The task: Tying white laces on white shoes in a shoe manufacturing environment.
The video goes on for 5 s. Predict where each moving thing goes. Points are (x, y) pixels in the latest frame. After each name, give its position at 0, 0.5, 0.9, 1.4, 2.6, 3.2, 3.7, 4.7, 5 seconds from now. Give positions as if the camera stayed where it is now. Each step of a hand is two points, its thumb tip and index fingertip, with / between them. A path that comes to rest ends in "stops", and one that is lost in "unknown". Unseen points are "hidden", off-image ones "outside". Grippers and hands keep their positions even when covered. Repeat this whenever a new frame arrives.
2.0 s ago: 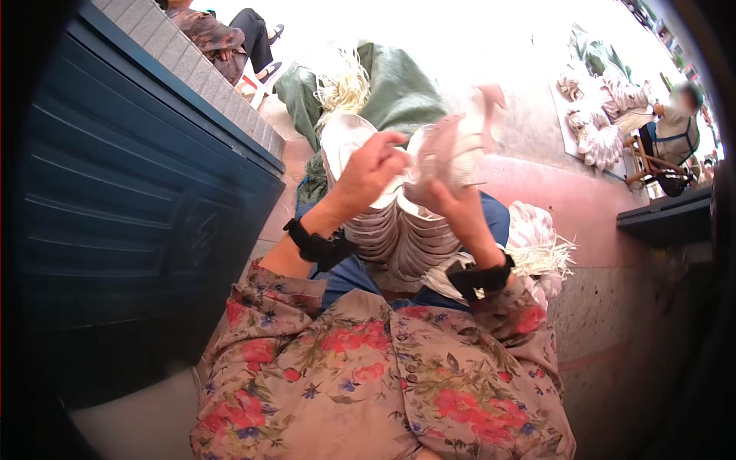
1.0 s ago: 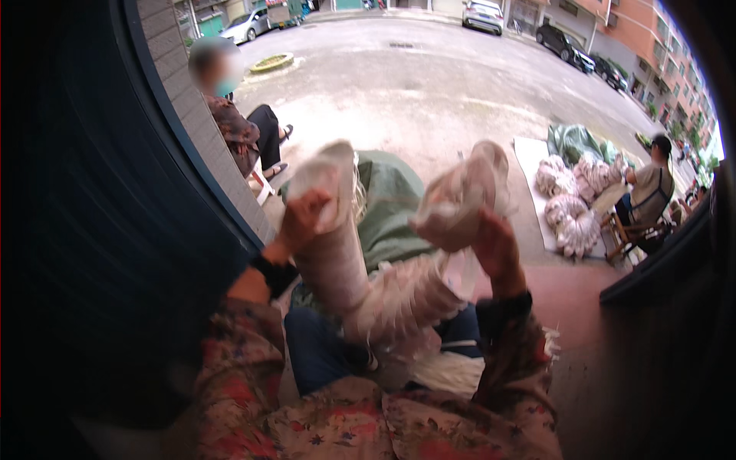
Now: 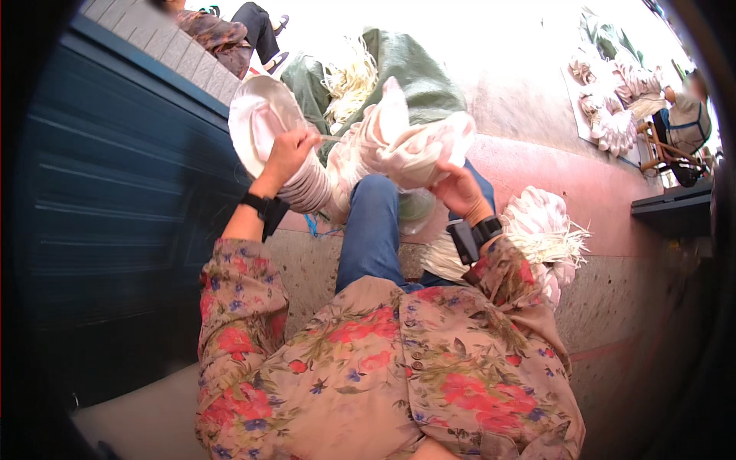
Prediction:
strung stack of white shoe uppers: (322, 172) (339, 182) (331, 180) stops
white and pink shoe upper: (425, 149) (433, 173) (426, 176) (407, 181) (406, 178) (406, 184) (401, 208) (420, 218) (421, 224)
left hand: (317, 140)/(312, 142) (377, 208)/(371, 212) (391, 191)/(384, 185) (395, 207)/(386, 210) (372, 135)/(366, 141) (384, 186)/(383, 183) (385, 196)/(383, 195) stops
right hand: (440, 161)/(429, 152) (445, 195)/(438, 188) (446, 203)/(440, 197) (428, 204)/(438, 193) (419, 138)/(424, 142) (422, 161)/(414, 154) (394, 198)/(383, 183) (412, 196)/(405, 185) (412, 197)/(406, 188)

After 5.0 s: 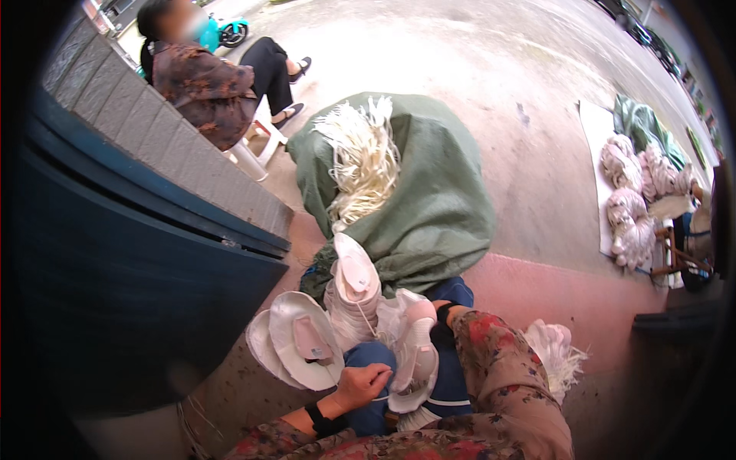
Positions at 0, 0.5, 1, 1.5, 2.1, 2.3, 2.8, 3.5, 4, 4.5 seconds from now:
white and pink shoe upper: (416, 356) (413, 350) (410, 382) (410, 382) (410, 382) (410, 382) (413, 339) (410, 355) (411, 352) (411, 359)
single white shoelace: hidden hidden hidden (432, 429) (440, 446) (449, 445) (422, 382) (463, 394) (459, 398) (465, 401)
left hand: (389, 376)/(387, 372) (391, 369)/(390, 365) (386, 367)/(383, 364) (428, 430)/(437, 427) (428, 451)/(425, 451) (417, 418)/(421, 417) (409, 360)/(416, 361) (411, 391)/(406, 386) (396, 387)/(412, 377) (393, 395)/(408, 381)
right hand: (412, 320)/(407, 306) (429, 311)/(425, 299) (428, 397)/(435, 393) (441, 435)/(447, 436) (486, 410)/(470, 407) (489, 399)/(470, 399) (418, 379)/(434, 376) (420, 380)/(430, 375) (414, 387)/(420, 382) (428, 385)/(434, 383)

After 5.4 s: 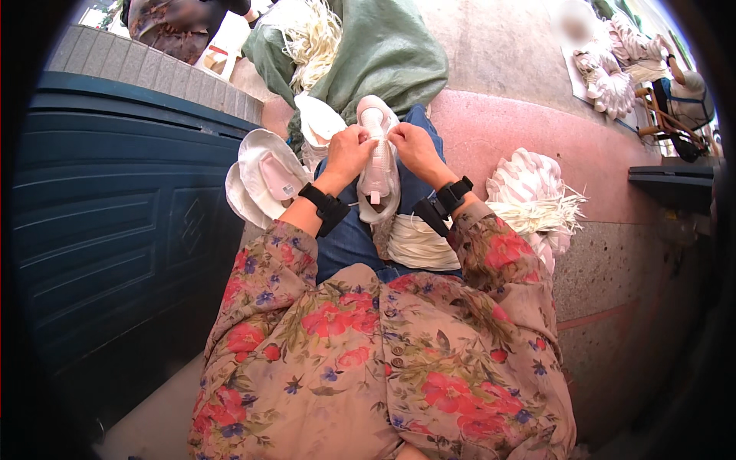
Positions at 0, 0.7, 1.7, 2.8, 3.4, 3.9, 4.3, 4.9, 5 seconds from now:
single white shoelace: (378, 139) (376, 135) (376, 135) (365, 134) (325, 140) (371, 151) (371, 144) stops
left hand: (377, 142)/(366, 139) (374, 140)/(363, 136) (373, 140)/(361, 136) (360, 140)/(359, 136) (93, 177)/(92, 182) (60, 222)/(59, 226) (219, 126)/(220, 130) (374, 145)/(376, 148) (377, 142)/(379, 144)
right hand: (390, 135)/(392, 137) (386, 132)/(389, 138) (383, 132)/(388, 138) (368, 151)/(367, 132) (438, 182)/(436, 175) (686, 213)/(687, 203) (470, 152)/(464, 146) (384, 142)/(384, 144) (383, 140)/(383, 143)

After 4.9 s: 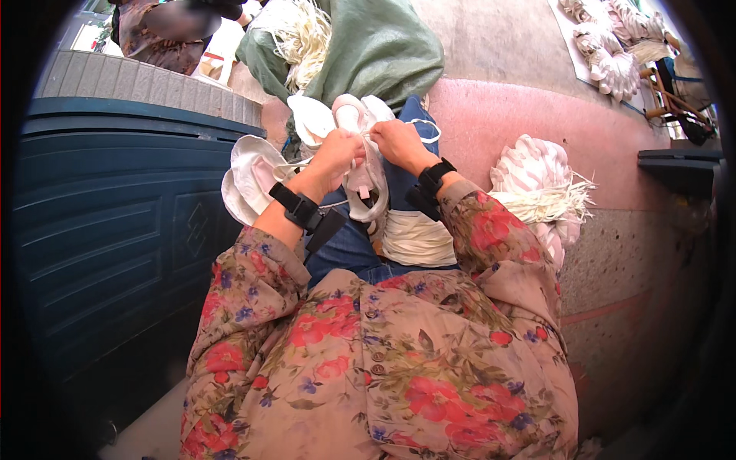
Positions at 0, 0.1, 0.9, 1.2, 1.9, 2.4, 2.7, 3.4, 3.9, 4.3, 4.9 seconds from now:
white and pink shoe upper: (363, 163) (364, 165) (366, 159) (365, 162) (370, 163) (372, 167) (362, 161) (363, 159) (357, 159) (344, 165) (352, 165)
single white shoelace: (366, 137) (366, 138) (360, 136) (364, 137) (369, 134) (375, 140) (364, 167) (487, 172) (447, 158) (348, 141) (355, 133)
left hand: (363, 140)/(365, 143) (365, 137)/(368, 138) (353, 145)/(357, 140) (359, 140)/(355, 139) (366, 146)/(358, 146) (366, 149)/(364, 149) (354, 228)/(344, 231) (359, 116)/(344, 121) (340, 113)/(335, 108) (343, 151)/(345, 153) (346, 138)/(346, 141)
right hand: (375, 136)/(375, 138) (373, 134)/(374, 137) (372, 137)/(381, 137) (375, 145)/(379, 140) (379, 148)/(377, 143) (380, 149)/(372, 141) (379, 156)/(366, 138) (692, 266)/(693, 252) (640, 230)/(639, 214) (365, 145)/(371, 143) (366, 124)/(376, 122)

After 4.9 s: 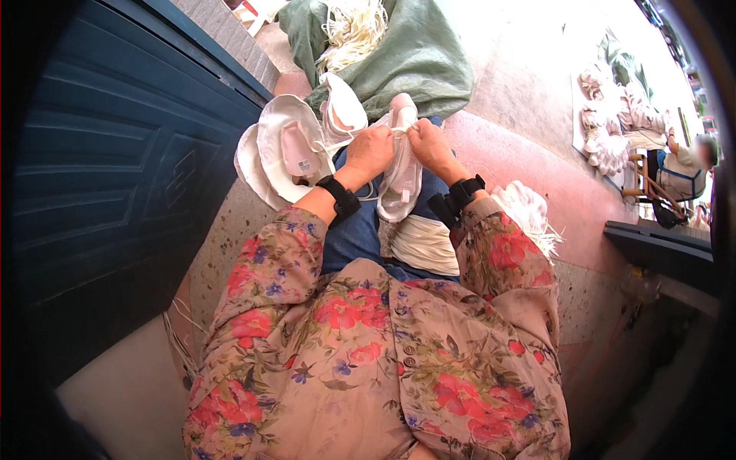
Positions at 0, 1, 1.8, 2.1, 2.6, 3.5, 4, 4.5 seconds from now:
white and pink shoe upper: (400, 161) (405, 161) (405, 163) (405, 162) (425, 146) (425, 146) (405, 158) (405, 160)
single white shoelace: (398, 132) (396, 135) (395, 136) (397, 141) (424, 156) (403, 145) (437, 140) (526, 163)
left hand: (392, 134)/(387, 136) (392, 151)/(397, 143) (387, 150)/(393, 137) (391, 152)/(391, 141) (422, 168)/(421, 164) (407, 153)/(409, 154) (399, 120)/(382, 115) (390, 110)/(379, 103)
right hand: (411, 128)/(418, 129) (405, 147)/(411, 150) (404, 150)/(411, 150) (402, 168)/(408, 168) (441, 161)/(434, 175) (411, 149)/(399, 144) (483, 117)/(469, 113) unknown

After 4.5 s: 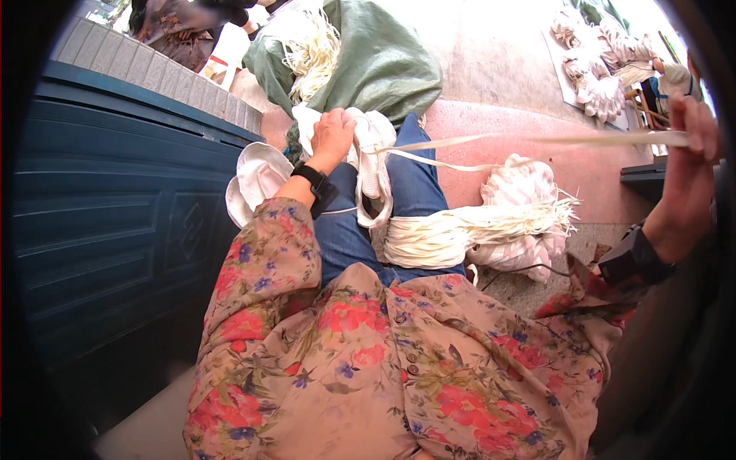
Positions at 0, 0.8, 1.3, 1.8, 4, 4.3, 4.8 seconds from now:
single white shoelace: (460, 141) (404, 157) (416, 160) (413, 160) (404, 154) (420, 164) (398, 154)
left hand: (355, 125)/(345, 121) (371, 140)/(371, 137) (393, 160)/(388, 150) (385, 146)/(389, 137) (376, 123)/(370, 108) (377, 121)/(371, 124) (380, 131)/(379, 126)

